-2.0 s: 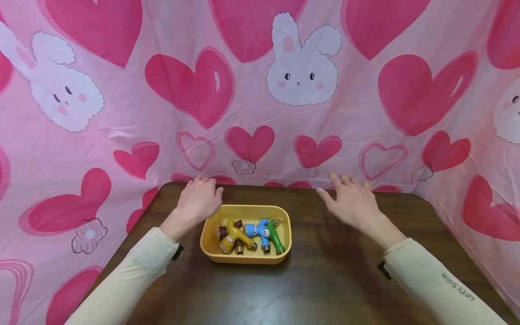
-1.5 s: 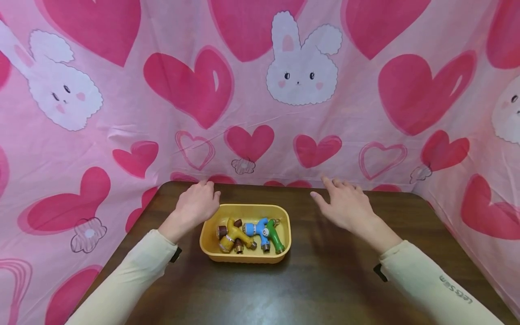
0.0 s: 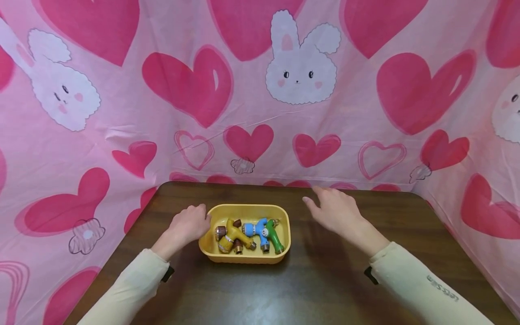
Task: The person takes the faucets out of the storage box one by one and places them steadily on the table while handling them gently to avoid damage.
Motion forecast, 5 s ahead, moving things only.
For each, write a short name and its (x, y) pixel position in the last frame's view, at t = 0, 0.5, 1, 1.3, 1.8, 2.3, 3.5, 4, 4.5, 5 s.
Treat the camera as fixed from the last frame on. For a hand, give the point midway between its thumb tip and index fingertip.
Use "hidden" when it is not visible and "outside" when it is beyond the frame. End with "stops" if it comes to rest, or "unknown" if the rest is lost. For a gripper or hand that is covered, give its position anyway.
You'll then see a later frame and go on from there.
left hand: (205, 221) (205, 227) (204, 229) (204, 228) (205, 233) stops
right hand: (310, 195) (308, 199) (305, 201) (302, 202) (296, 207) (289, 209) (279, 227) (277, 230) (275, 234) (273, 234)

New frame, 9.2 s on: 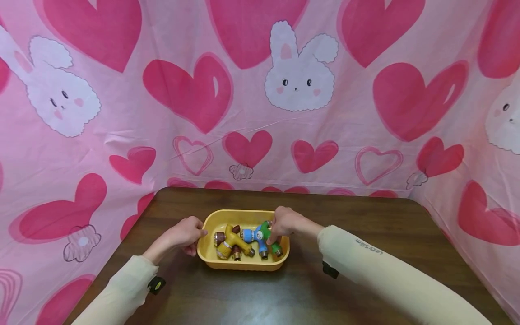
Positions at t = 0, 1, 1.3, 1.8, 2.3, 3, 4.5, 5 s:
green faucet: (271, 235) (273, 232) (275, 232) (279, 231) (284, 230) (293, 228) (307, 229) (312, 228)
right hand: (271, 244) (275, 241) (278, 241) (282, 240) (287, 239) (295, 237) (310, 238) (315, 237)

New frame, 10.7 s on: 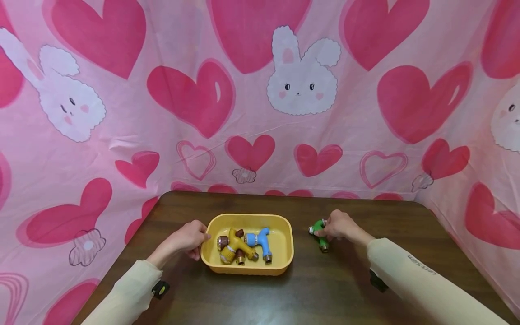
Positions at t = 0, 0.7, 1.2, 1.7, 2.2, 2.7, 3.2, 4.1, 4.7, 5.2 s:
right hand: (324, 238) (324, 232) (315, 235) (312, 234) (309, 232) (302, 232) (295, 229) (283, 229) (277, 232) (273, 235)

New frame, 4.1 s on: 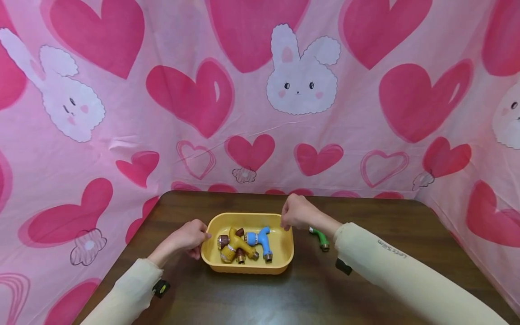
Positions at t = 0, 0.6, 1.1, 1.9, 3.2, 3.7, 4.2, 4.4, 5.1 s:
right hand: (283, 229) (277, 231) (273, 235) (269, 243) (265, 248) stops

